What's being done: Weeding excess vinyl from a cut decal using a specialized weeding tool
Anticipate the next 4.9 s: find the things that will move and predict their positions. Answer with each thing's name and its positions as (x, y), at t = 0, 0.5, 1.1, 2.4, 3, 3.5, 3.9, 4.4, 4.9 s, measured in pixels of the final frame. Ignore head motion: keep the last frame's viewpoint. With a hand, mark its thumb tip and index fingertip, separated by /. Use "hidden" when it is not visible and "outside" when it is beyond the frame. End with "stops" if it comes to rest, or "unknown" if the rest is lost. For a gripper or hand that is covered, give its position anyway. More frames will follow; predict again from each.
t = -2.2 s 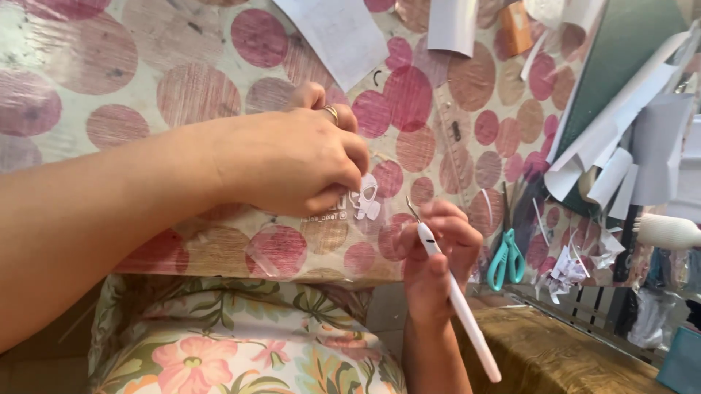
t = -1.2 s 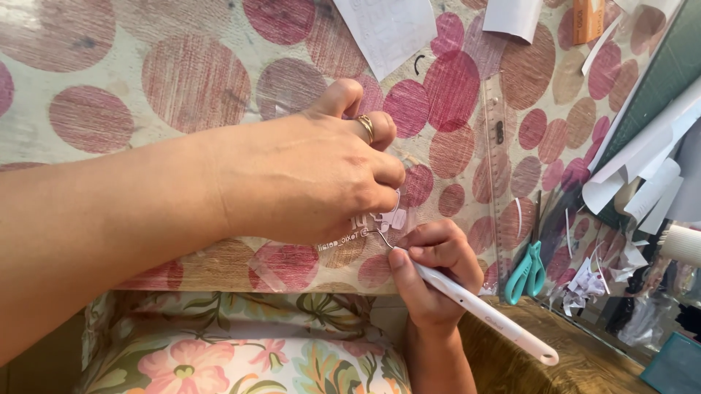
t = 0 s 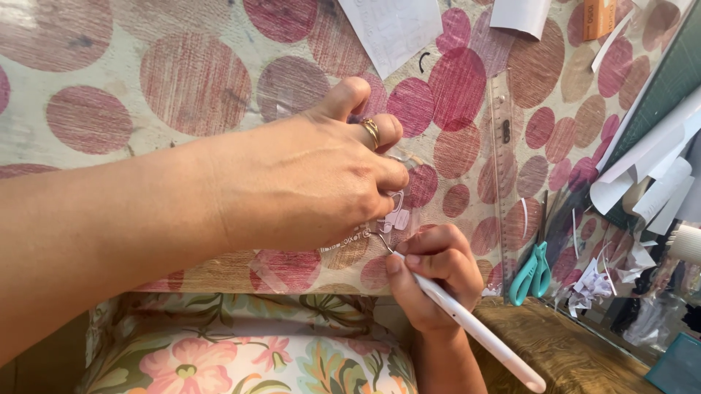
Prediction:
white weeding hook tool: (458, 313) (472, 301) (496, 327) (477, 374) outside (475, 375) (444, 316) (440, 312) (453, 301)
left hand: (359, 196)/(352, 204) (373, 200)/(362, 200) (354, 212)/(344, 219) (344, 213)/(346, 209) (334, 216)/(352, 211) (342, 218)/(343, 215) (344, 213)/(336, 217) (346, 215)/(337, 217) (345, 208)/(341, 216)
right hand: (389, 257)/(419, 273) (400, 254)/(426, 265) (437, 289)/(454, 296) (447, 318)/(462, 335) outside outside (378, 262)/(402, 278) (374, 261)/(400, 272) (384, 255)/(413, 273)

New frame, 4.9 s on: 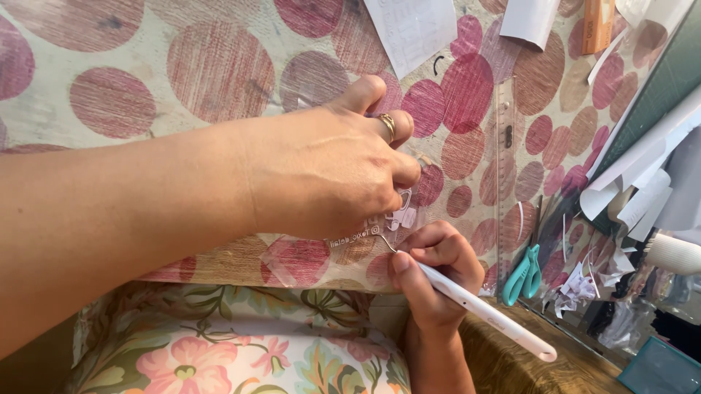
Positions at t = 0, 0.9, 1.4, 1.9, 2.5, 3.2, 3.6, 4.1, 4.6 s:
white weeding hook tool: (464, 299) (461, 299) (464, 300) (457, 308) (489, 308) (493, 343) (486, 334) (491, 328) (512, 354)
clear sheet with white Toxic Detail decal: (367, 213) (367, 213) (367, 212) (367, 212) (367, 213) (372, 219) (375, 216) (383, 224) (377, 222)
left hand: (362, 207)/(355, 215) (367, 209)/(356, 215) (364, 205)/(355, 216) (364, 207)/(355, 216) (362, 211)/(364, 211) (373, 188)/(376, 217) (370, 192)/(386, 199) (382, 222)/(385, 221) (429, 184)/(386, 197)
right hand: (398, 254)/(425, 272) (395, 254)/(417, 269) (399, 255)/(419, 270) (391, 257)/(415, 272) (448, 278)/(459, 279) (448, 293)/(459, 298) (441, 287)/(454, 295) (451, 277)/(466, 286) (480, 302)/(495, 311)

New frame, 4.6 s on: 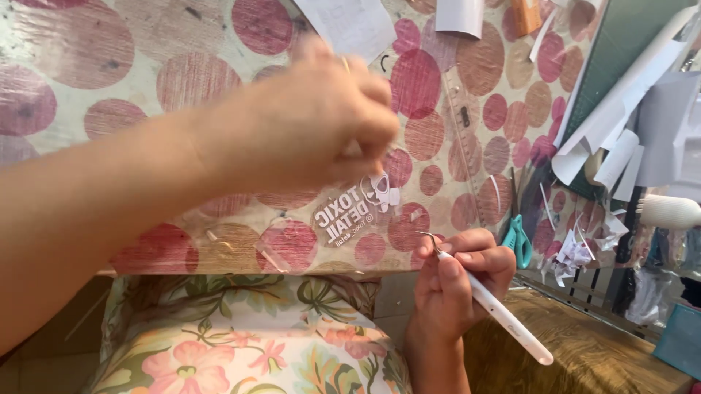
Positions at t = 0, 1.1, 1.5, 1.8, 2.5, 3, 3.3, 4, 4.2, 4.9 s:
white weeding hook tool: (485, 298) (434, 286) (433, 285) (430, 286) (436, 281) (440, 277) (447, 272) (460, 281) (462, 285) (466, 290)
left hand: (384, 157)/(349, 172) (309, 213)/(308, 214) (344, 218)/(342, 225) (344, 216)/(344, 224) (343, 214)/(339, 222) (343, 213)/(338, 222) (336, 208)/(334, 222) (356, 238)/(321, 228) (342, 203)/(360, 219) (389, 247)/(378, 233)
right hand: (452, 257)/(467, 263) (377, 251)/(397, 259) (374, 249)/(395, 256) (370, 249)/(393, 257) (371, 246)/(394, 253) (376, 245)/(397, 253) (392, 247)/(409, 253) (415, 245)/(430, 255) (418, 248)/(434, 256) (423, 253)/(440, 260)

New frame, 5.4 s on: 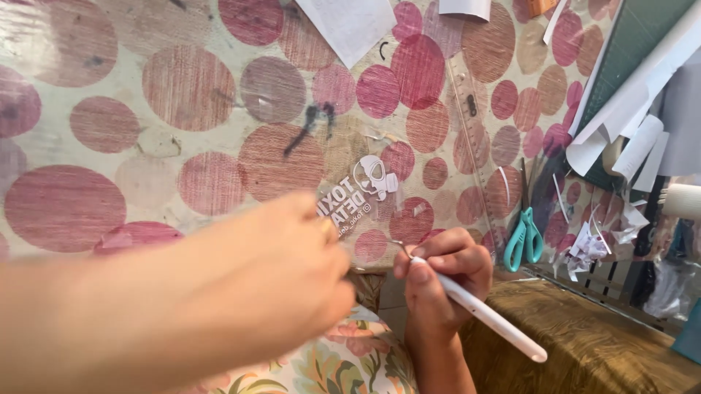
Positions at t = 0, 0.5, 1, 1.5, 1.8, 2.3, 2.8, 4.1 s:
white weeding hook tool: (466, 300) (428, 289) (416, 288) (413, 290) (422, 280) stops
left hand: (325, 307)/(306, 306) (188, 342)/(196, 323) (273, 270)/(324, 246) (274, 264)/(323, 246) (278, 265)/(321, 246) (282, 269)/(325, 249) stops
right hand: (420, 265)/(436, 270) (378, 254)/(399, 260) (360, 247)/(384, 258) (355, 248)/(382, 258) (364, 243)/(387, 258) (365, 241)/(393, 259) (364, 242)/(384, 255) (363, 244)/(384, 255)

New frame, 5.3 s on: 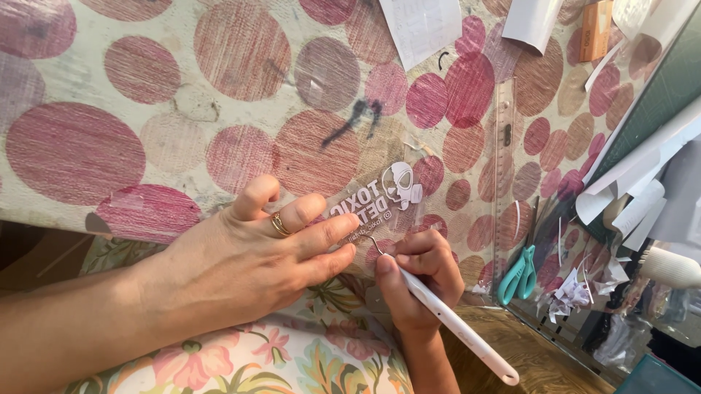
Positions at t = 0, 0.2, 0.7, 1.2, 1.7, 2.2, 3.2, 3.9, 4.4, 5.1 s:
white weeding hook tool: (438, 309) (438, 310) (447, 313) (454, 307) (435, 313) (449, 316) (441, 312) stops
left hand: (300, 267)/(345, 252) (302, 269)/(344, 253) (298, 266)/(344, 252) (298, 270)/(342, 254) (302, 276)/(351, 253) (310, 283)/(351, 255) (296, 264)/(350, 249) stops
right hand: (383, 258)/(405, 273) (382, 258)/(405, 273) (384, 263)/(406, 276) (399, 267)/(417, 280) (371, 285)/(391, 287) (398, 264)/(419, 282) (383, 261)/(406, 276) stops

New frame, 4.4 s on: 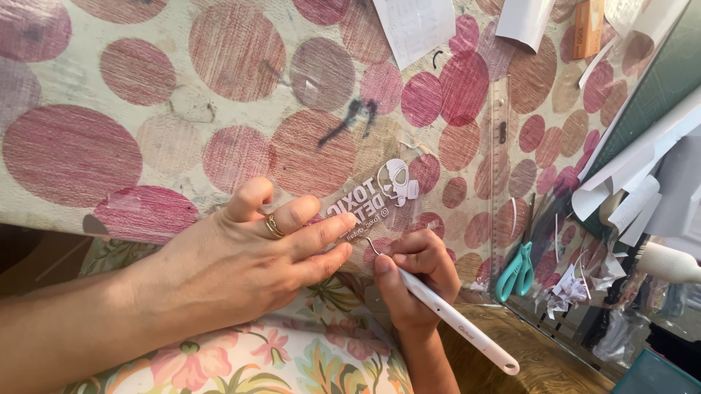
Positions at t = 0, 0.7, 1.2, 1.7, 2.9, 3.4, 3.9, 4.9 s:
white weeding hook tool: (437, 305) (439, 306) (438, 306) (439, 306) (439, 306) (438, 306) (433, 310) (470, 358)
left hand: (296, 269)/(342, 250) (297, 267)/(342, 249) (295, 269)/(341, 249) (293, 269)/(342, 248) (293, 270)/(341, 251) (293, 269)/(341, 251) (294, 271)/(342, 250) (300, 275)/(318, 262)
right hand: (381, 257)/(402, 273) (380, 258)/(403, 273) (380, 256)/(404, 273) (382, 258)/(405, 274) (382, 258)/(402, 274) (380, 258)/(403, 273) (375, 260)/(402, 276) (417, 299)/(432, 318)

